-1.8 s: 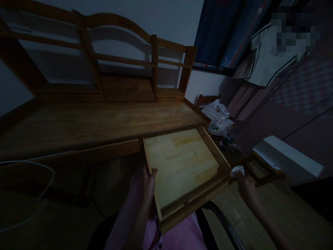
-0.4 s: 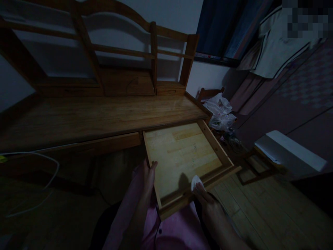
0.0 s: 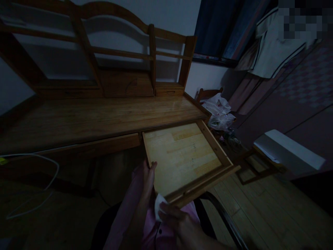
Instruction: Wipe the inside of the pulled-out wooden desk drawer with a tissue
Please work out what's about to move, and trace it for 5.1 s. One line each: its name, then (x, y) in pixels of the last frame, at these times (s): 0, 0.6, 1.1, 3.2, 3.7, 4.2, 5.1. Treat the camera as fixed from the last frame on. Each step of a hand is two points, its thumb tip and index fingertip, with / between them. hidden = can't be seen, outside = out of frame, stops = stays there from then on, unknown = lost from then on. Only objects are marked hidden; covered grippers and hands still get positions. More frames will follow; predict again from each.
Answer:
white tissue: (160, 206) (173, 197) (184, 188) hidden (187, 192) (205, 174) (186, 194)

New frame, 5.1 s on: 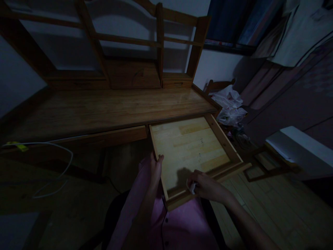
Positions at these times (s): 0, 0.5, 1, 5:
white tissue: (193, 187) (192, 183) (194, 179) (214, 168)
right hand: (196, 189)/(188, 189) (196, 187)/(190, 191) (197, 180)/(193, 183) (218, 172)/(209, 169)

